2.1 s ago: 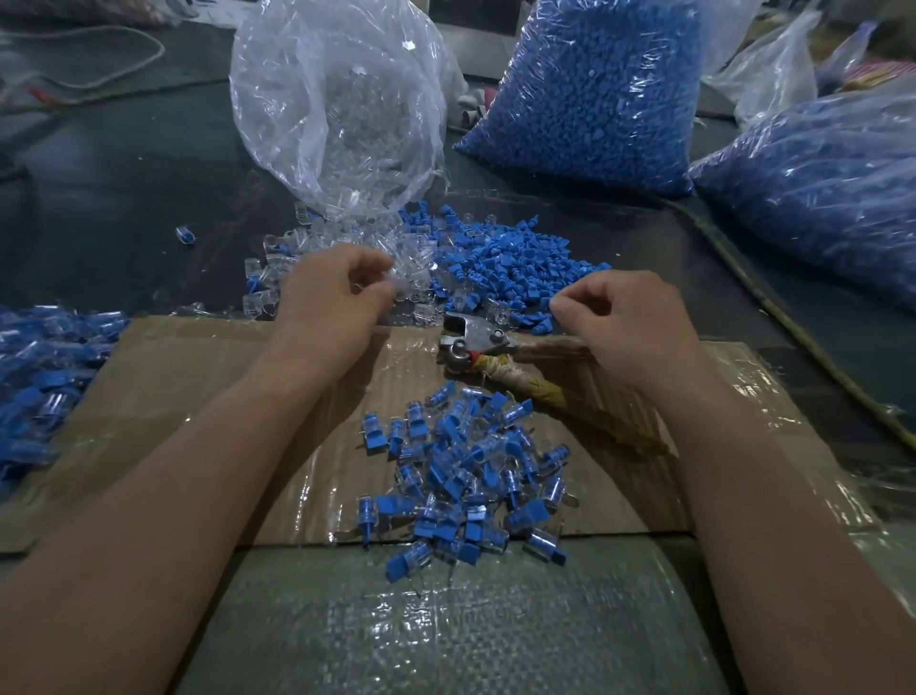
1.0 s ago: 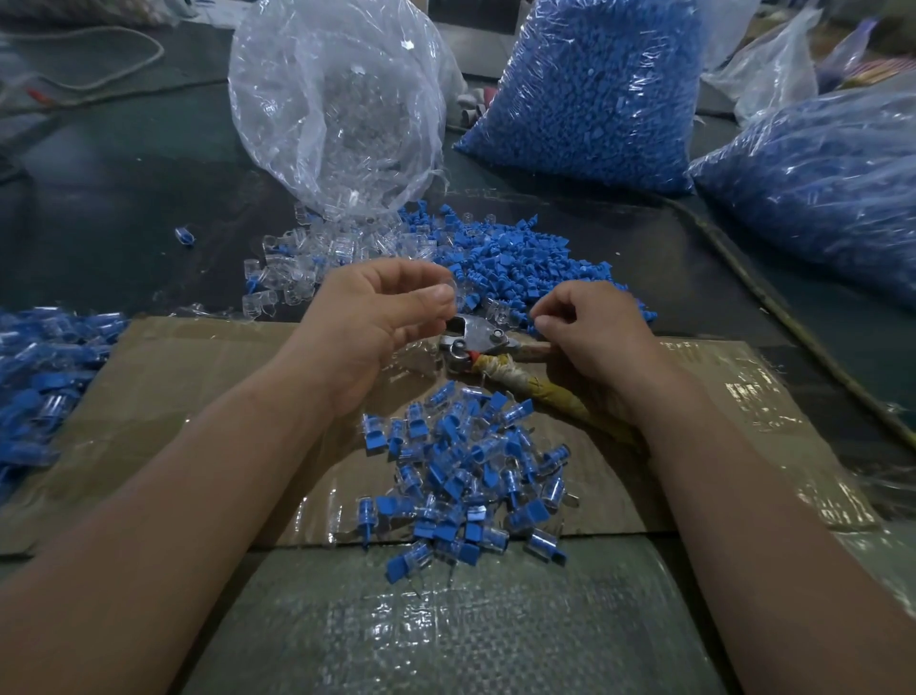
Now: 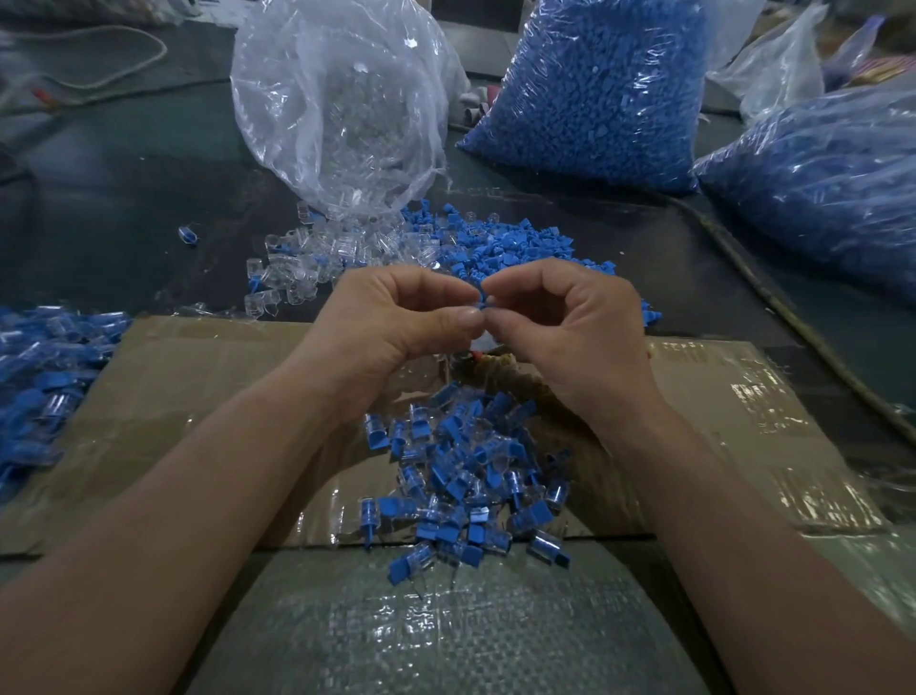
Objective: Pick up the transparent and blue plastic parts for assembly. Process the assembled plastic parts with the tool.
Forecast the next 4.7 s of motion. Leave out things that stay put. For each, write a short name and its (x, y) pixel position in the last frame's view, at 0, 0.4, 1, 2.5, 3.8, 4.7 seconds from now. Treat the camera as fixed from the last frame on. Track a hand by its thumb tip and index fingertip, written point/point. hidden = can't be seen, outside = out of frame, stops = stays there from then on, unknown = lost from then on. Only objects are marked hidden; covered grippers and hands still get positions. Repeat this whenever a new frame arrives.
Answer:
pliers with yellow taped handle: (524, 374) (524, 374) (524, 374) (524, 374) (543, 338) (532, 313)
transparent plastic housing: (474, 304) (465, 300) (465, 309) (459, 307) (442, 289) (433, 278)
small blue plastic insert: (484, 301) (475, 300) (474, 309) (465, 302) (447, 284) (439, 270)
left hand: (485, 330)/(486, 304) (466, 318)/(465, 304) (481, 326)/(471, 312) (461, 314)/(453, 305) (443, 295)/(439, 288) (433, 282)/(434, 275)
right hand: (469, 312)/(477, 284) (464, 318)/(469, 285) (459, 324)/(462, 299) (493, 313)/(501, 287) (556, 353)/(546, 334) (508, 328)/(515, 302)

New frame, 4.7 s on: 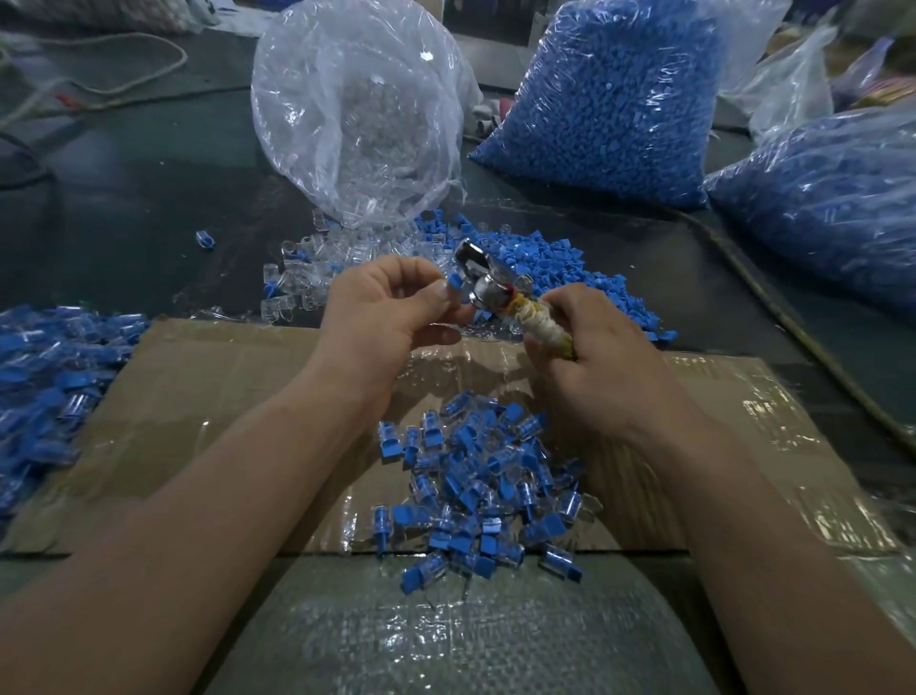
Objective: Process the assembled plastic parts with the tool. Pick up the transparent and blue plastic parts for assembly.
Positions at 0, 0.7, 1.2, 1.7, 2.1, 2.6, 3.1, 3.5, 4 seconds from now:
pliers with yellow taped handle: (545, 325) (540, 333) (535, 332) (566, 326) (557, 362) (552, 377) (556, 388) stops
transparent plastic housing: (449, 288) (449, 290) (448, 292) (458, 307) (490, 411) hidden hidden hidden hidden
small blue plastic insert: (455, 281) (452, 281) (449, 283) (468, 311) (496, 424) hidden hidden hidden hidden
transparent plastic housing: hidden hidden hidden hidden hidden hidden (385, 304) (415, 287) (468, 306)
small blue plastic insert: hidden hidden hidden hidden hidden hidden hidden (574, 322) (541, 330)
left hand: (449, 292)/(450, 286) (451, 292)/(453, 285) (446, 292)/(448, 287) (453, 318)/(460, 311) (486, 415)/(493, 409) (372, 284)/(377, 261) (389, 305)/(398, 275) (415, 287)/(413, 288) (459, 323)/(467, 303)
right hand: (521, 339)/(529, 314) (516, 345)/(530, 329) (515, 345)/(529, 337) (533, 341)/(557, 324) (517, 397)/(547, 340) (526, 426)/(533, 342) (530, 408)/(531, 340) (572, 306)/(570, 315) (533, 328)/(535, 322)

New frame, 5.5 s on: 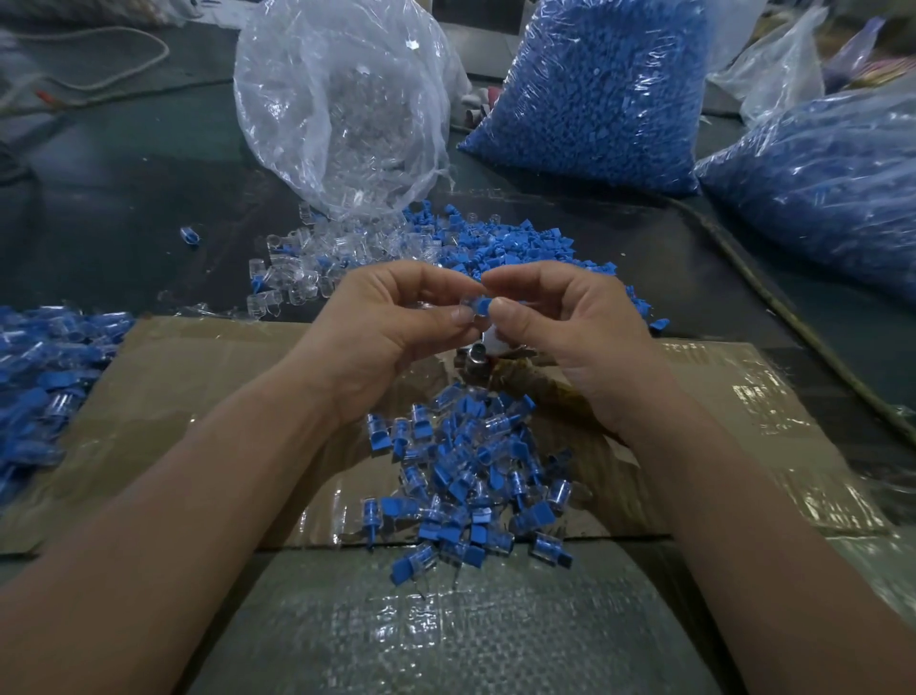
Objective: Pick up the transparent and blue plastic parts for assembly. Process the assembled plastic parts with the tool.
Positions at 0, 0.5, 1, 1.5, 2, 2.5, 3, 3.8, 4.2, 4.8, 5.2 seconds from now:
pliers with yellow taped handle: (537, 377) (537, 377) (537, 377) (537, 377) (541, 377) (542, 363) (553, 299) (530, 324) (525, 323) (515, 322) (536, 310)
transparent plastic housing: (469, 307) (474, 314) (473, 314) (472, 316) (451, 298) (452, 301) (432, 280) (433, 279) (434, 282) (426, 278) (429, 275)
small blue plastic insert: (482, 305) (481, 311) (480, 314) (479, 316) (457, 296) (458, 296) (436, 273) stops
left hand: (469, 328)/(485, 306) (482, 328)/(480, 311) (477, 329)/(473, 316) (474, 334)/(473, 321) (453, 310)/(445, 300) (452, 312)/(447, 299) (442, 292)/(431, 278) (433, 285)/(433, 273) (435, 286)/(435, 277) (428, 286)/(428, 277) (424, 280)/(423, 269)
right hand: (479, 310)/(476, 284) (474, 322)/(464, 297) (468, 329)/(462, 279) (470, 333)/(465, 291) (552, 420)/(534, 326) (539, 393)/(536, 353) (537, 322)/(555, 317) (498, 345)/(519, 328) (496, 343)/(528, 342) (489, 341)/(521, 339) (510, 331)/(528, 309)

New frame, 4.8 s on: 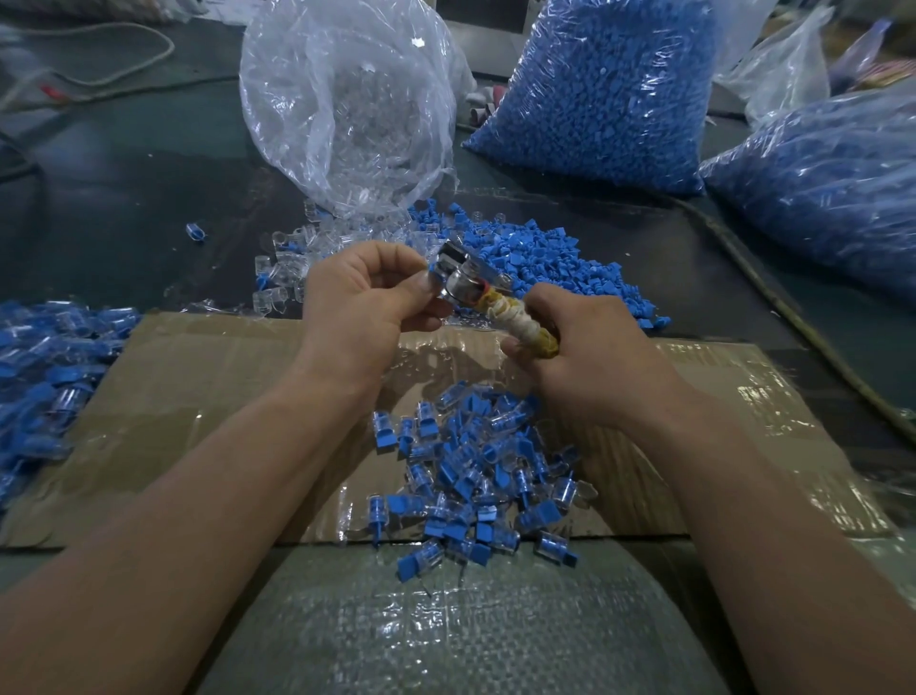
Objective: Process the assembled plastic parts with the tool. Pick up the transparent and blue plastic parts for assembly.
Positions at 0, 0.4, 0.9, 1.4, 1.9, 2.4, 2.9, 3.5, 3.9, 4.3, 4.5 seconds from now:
pliers with yellow taped handle: (521, 321) (543, 310) (542, 355) (541, 373) stops
transparent plastic housing: (432, 277) (436, 273) (494, 404) hidden hidden hidden hidden hidden hidden hidden hidden
small blue plastic insert: (432, 267) (439, 268) (492, 423) hidden hidden hidden hidden hidden hidden hidden hidden
transparent plastic housing: hidden hidden hidden hidden hidden (401, 304) (421, 306) (447, 308) (456, 296) (471, 301) (478, 306)
small blue plastic insert: hidden hidden hidden hidden hidden hidden (536, 313) (562, 285) (518, 285) (490, 300) (489, 306)
left hand: (434, 285)/(435, 275) (430, 279)/(429, 268) (492, 425)/(495, 393) (368, 268)/(370, 244) (372, 296)/(381, 253) (389, 303)/(408, 280) (426, 310)/(432, 278) (459, 324)/(441, 303) (467, 308)/(449, 313) (476, 304)/(469, 305) (488, 324)/(483, 301)
right hand: (494, 340)/(526, 338) (515, 330)/(533, 308) (512, 394)/(527, 331) (523, 421)/(522, 332) (547, 324)/(556, 318) (577, 292)/(582, 301) (537, 316)/(527, 295) (569, 279)/(548, 274) (511, 290)/(513, 272) (492, 297)/(496, 297) (486, 304)/(494, 304)

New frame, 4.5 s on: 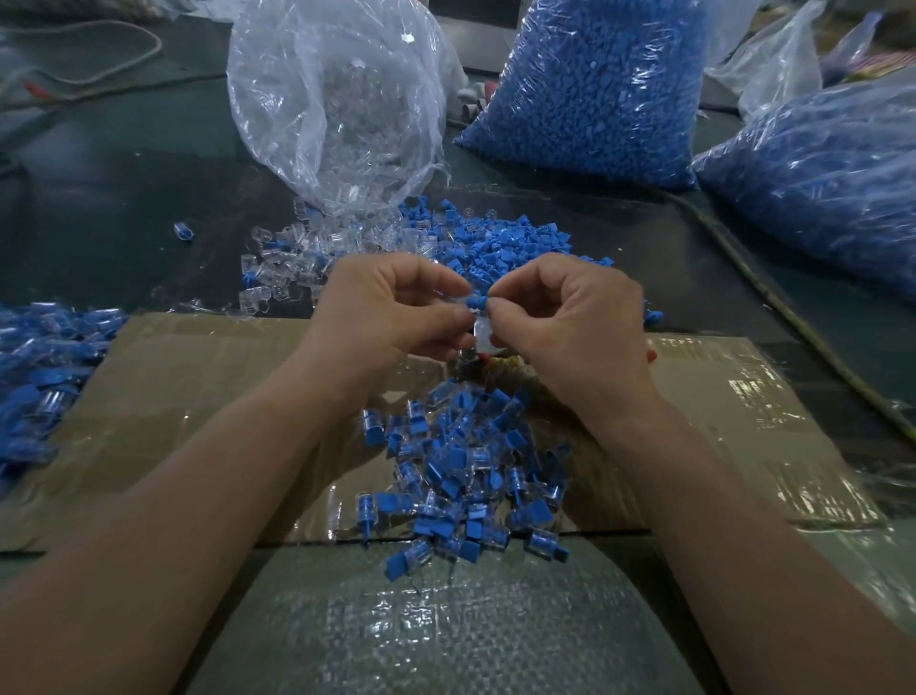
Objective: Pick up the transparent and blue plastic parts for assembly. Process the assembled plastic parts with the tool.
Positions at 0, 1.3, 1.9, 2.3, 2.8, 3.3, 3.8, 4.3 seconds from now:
pliers with yellow taped handle: (527, 374) (527, 374) (527, 374) (527, 374) (527, 374) (535, 375) (539, 341) (542, 293)
transparent plastic housing: (467, 302) (465, 306) (467, 307) (467, 314) (462, 306) (453, 300) (443, 291) (430, 272)
small blue plastic insert: (478, 302) (474, 306) (478, 309) (474, 315) (469, 303) (462, 298) (448, 285) (434, 265)
left hand: (477, 321)/(472, 297) (472, 316)/(469, 304) (469, 326)/(469, 309) (466, 331)/(467, 314) (461, 320)/(460, 310) (451, 311)/(449, 304) (443, 302)/(442, 291) (433, 280)/(428, 269)
right hand: (476, 300)/(482, 300) (465, 318)/(464, 258) (471, 318)/(470, 267) (468, 323)/(463, 284) (505, 305)/(503, 263) (539, 429)/(519, 332) (556, 361)/(541, 347) (520, 312)/(536, 293)

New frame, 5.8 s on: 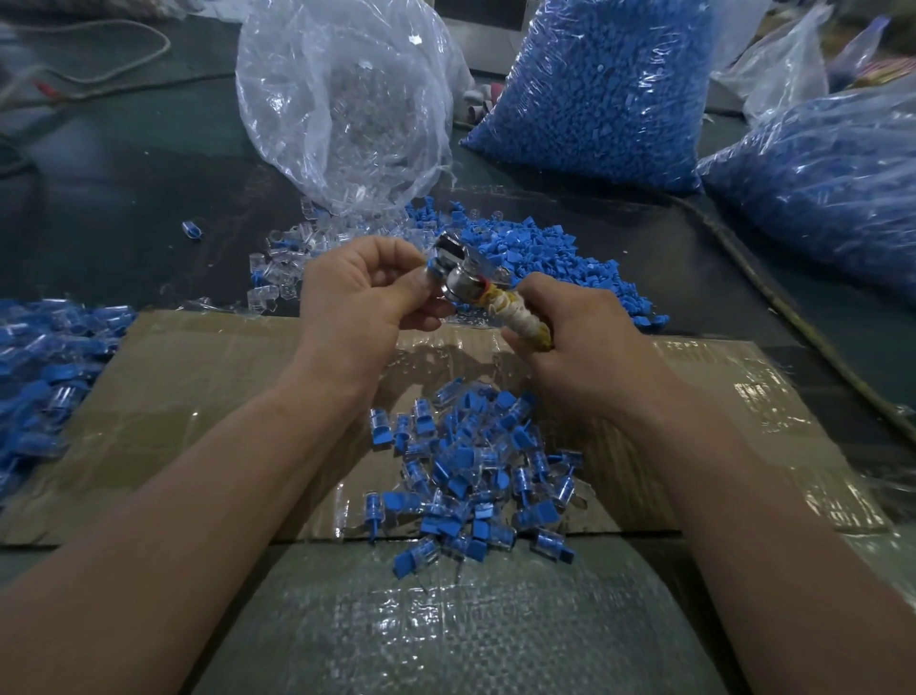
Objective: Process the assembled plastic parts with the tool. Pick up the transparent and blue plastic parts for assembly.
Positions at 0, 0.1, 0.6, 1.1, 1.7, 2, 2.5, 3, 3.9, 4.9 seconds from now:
pliers with yellow taped handle: (518, 315) (520, 316) (558, 297) (540, 356) (553, 380) stops
transparent plastic housing: (434, 277) (436, 277) (458, 279) (511, 412) hidden hidden hidden hidden hidden hidden
small blue plastic insert: (432, 267) (434, 267) (464, 282) (525, 402) hidden hidden hidden hidden hidden hidden
transparent plastic housing: hidden hidden hidden hidden hidden (382, 297) (433, 281) (440, 270) (460, 289) (476, 306)
small blue plastic insert: hidden hidden hidden hidden hidden hidden hidden (563, 316) (574, 301) (488, 304)
left hand: (436, 274)/(436, 269) (436, 277)/(436, 269) (453, 289)/(456, 280) (498, 421)/(510, 414) (386, 291)/(381, 272) (392, 290)/(385, 289) (428, 295)/(442, 263) (444, 289)/(435, 271) (461, 309)/(463, 283) (484, 332)/(491, 300)
right hand: (500, 332)/(506, 315) (500, 334)/(509, 317) (534, 314)/(556, 299) (510, 393)/(531, 332) (533, 416)/(538, 346) (539, 322)/(557, 327) (567, 304)/(570, 274) (563, 316)/(557, 299) (566, 293)/(568, 296) (479, 323)/(483, 298)

